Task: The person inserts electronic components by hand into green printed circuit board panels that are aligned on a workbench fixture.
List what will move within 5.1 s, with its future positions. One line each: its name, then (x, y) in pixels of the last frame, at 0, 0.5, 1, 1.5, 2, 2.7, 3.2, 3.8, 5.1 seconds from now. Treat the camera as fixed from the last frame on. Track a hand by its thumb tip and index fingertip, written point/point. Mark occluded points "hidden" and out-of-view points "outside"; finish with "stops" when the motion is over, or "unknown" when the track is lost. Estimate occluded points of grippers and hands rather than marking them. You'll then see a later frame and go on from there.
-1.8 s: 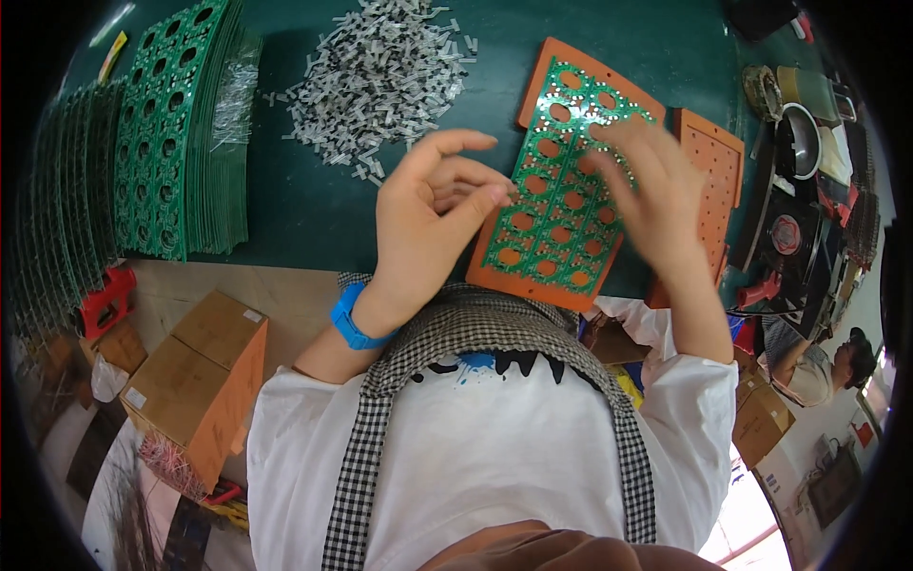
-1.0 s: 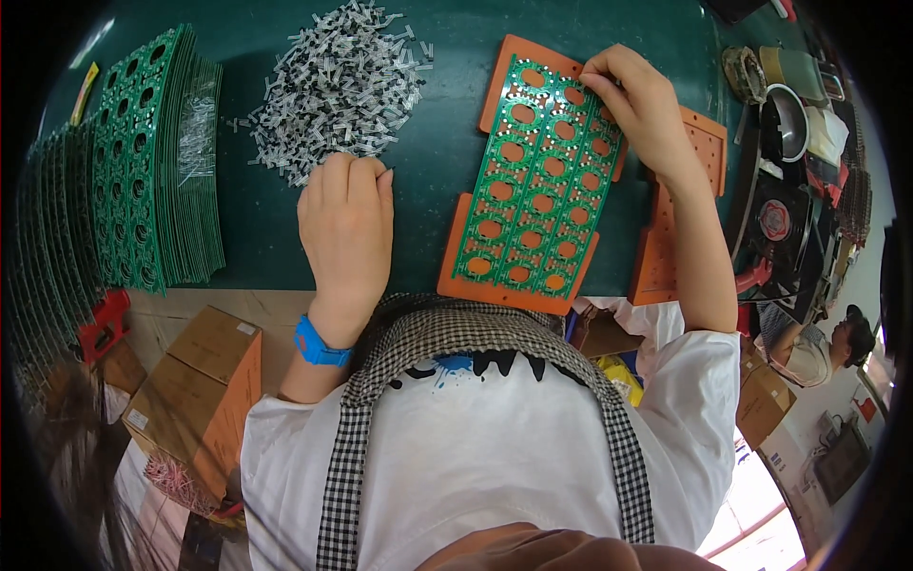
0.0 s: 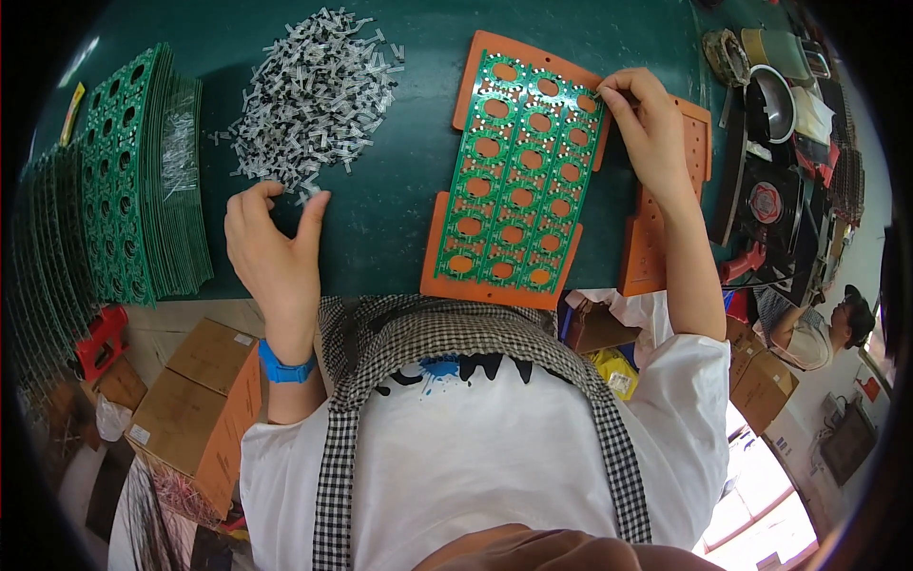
left hand: (310, 194)/(280, 186) (311, 191)/(306, 185) (418, 205)/(408, 154) (477, 249)/(484, 197) (437, 219)/(440, 180) (461, 233)/(451, 168) (332, 201)/(288, 203) (335, 181)/(325, 178) (478, 263)/(494, 235)
right hand: (606, 91)/(606, 86) (600, 89)/(603, 86) (599, 112)/(602, 91) (523, 215)/(522, 205) (592, 122)/(599, 117) (572, 162)/(576, 129) (598, 158)/(600, 152) (583, 156)/(589, 150) (577, 195)/(581, 189)

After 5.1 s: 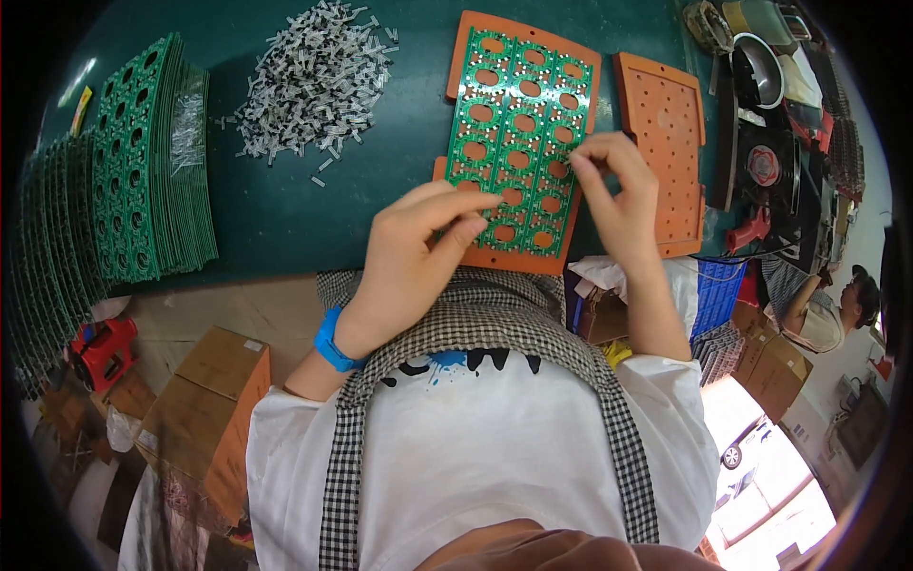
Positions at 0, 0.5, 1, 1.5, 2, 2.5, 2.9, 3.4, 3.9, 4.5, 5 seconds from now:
left hand: (480, 228)/(494, 198) (450, 197)/(450, 189) (464, 219)/(467, 192) (473, 220)/(475, 189) (473, 226)/(461, 190) (322, 177)/(313, 175) (432, 217)/(435, 195) (477, 251)/(484, 218) (500, 259)/(502, 216) (388, 160)/(380, 126) (364, 151)/(359, 123)
right hand: (575, 161)/(578, 155) (572, 158)/(575, 151) (575, 157)/(577, 148) (572, 174)/(573, 155) (551, 219)/(558, 213) (561, 192)/(570, 184) (564, 196)/(568, 184) (564, 198)/(566, 182) (566, 197)/(571, 183) (566, 222)/(569, 214) (557, 224)/(562, 214)

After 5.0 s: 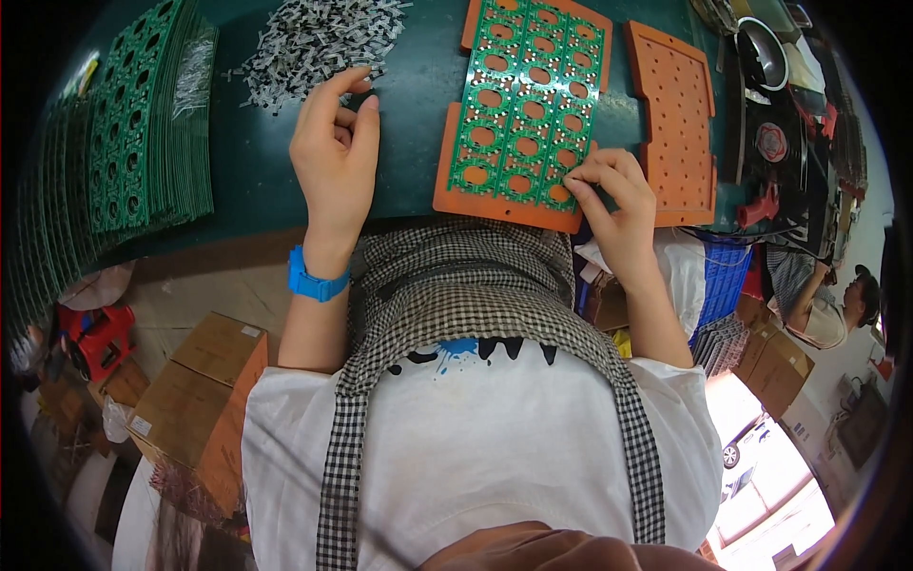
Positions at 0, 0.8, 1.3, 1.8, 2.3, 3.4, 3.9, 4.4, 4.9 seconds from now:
green circuit board panel: (534, 91) (534, 91) (534, 91) (534, 91) (534, 91) hidden outside stops
orange perforated cover plate: (675, 121) (675, 121) (675, 121) (676, 118) (582, 81) (698, 115) stops
left hand: (373, 102)/(369, 73) (372, 103)/(370, 76) (449, 219)/(470, 117) (490, 151)/(476, 67) (451, 116)/(439, 71) unknown
right hand: (571, 184)/(576, 174) (569, 192)/(573, 175) (645, 143)/(672, 118) (654, 108)/(683, 81) (531, 73)/(578, 27) outside outside outside outside

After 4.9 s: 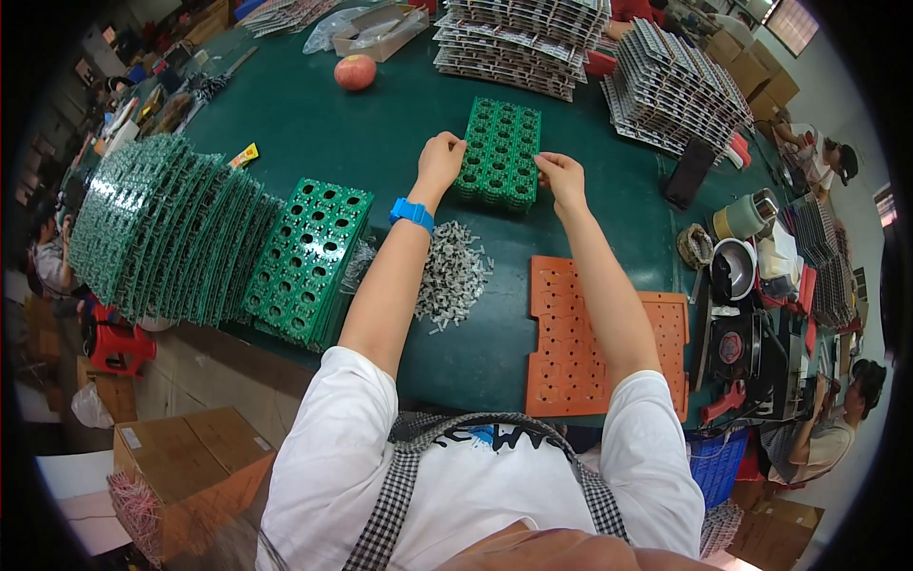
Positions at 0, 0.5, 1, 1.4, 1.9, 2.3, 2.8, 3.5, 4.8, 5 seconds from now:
green circuit board panel: (308, 258) (308, 258) (308, 258) (308, 258) (303, 254) (375, 335) (556, 342) (553, 343) (544, 332) (544, 332)
orange fixture base plate: (571, 335) (571, 335) (571, 335) (571, 335) (565, 326) (549, 351) stops
handful of small gray components: hidden hidden hidden hidden hidden hidden (440, 290) (456, 314) (523, 336) (524, 337)
right hand: (535, 156)/(536, 155) (552, 142)/(540, 152) (552, 105)/(542, 124) unknown

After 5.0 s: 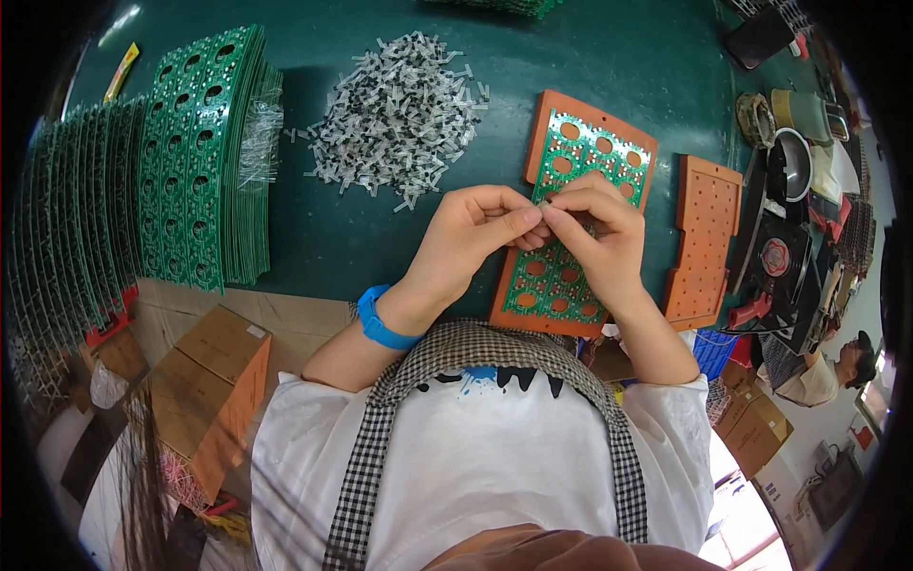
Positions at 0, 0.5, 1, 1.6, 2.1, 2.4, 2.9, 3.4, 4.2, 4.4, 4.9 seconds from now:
handful of small gray components: (541, 208) (482, 190) (491, 187) (512, 212) (522, 220) (520, 217) (519, 219) (530, 247) (506, 209) (516, 221) hidden
left hand: (528, 212)/(541, 213) (495, 190)/(509, 150) (495, 190)/(504, 165) (507, 215)/(512, 159) (521, 220)/(530, 181) (513, 209)/(525, 199) (514, 216)/(527, 204) (528, 247)/(543, 234) (506, 209)/(508, 186) (509, 212)/(510, 188) (518, 241)/(515, 211)
right hand: (547, 213)/(547, 200) (590, 124)/(593, 121) (583, 118)/(586, 113) (576, 155)/(580, 135) (565, 178)/(564, 171) (585, 151)/(586, 144) (579, 154)/(582, 145) (544, 250)/(541, 234) (567, 183)/(572, 176) (566, 193)/(570, 183) (550, 258)/(553, 247)

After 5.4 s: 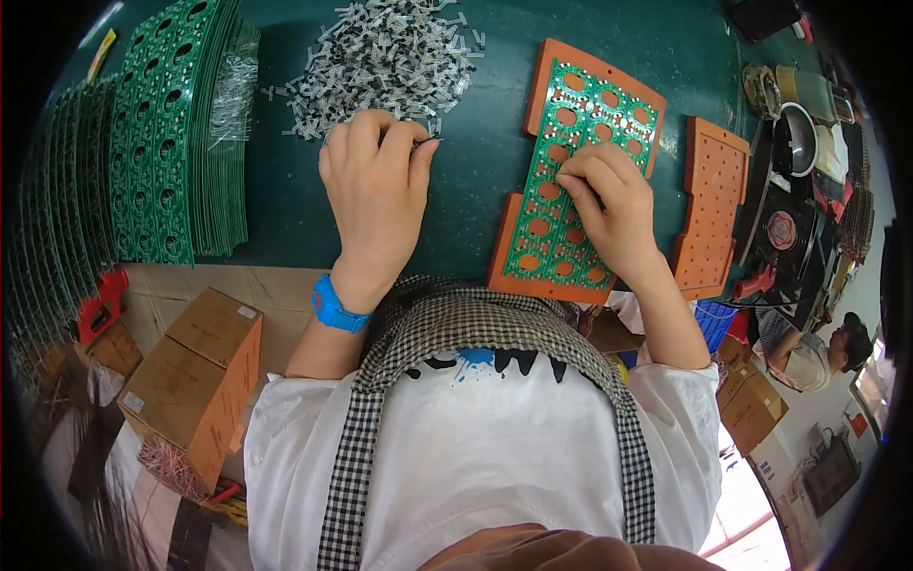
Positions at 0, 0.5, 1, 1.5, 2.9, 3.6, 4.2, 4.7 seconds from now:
left hand: (433, 147)/(420, 138) (473, 173)/(469, 162) (506, 206)/(514, 166) (503, 199)/(509, 188) (471, 180)/(478, 175) (483, 203)/(482, 201) (506, 221)/(512, 211) (480, 197)/(484, 185)
right hand: (562, 180)/(569, 173) (546, 191)/(555, 165) (530, 187)/(523, 178) (534, 190)/(527, 191) (553, 211)/(561, 204) (555, 222)/(561, 209) (539, 230)/(532, 209) (548, 246)/(550, 239)

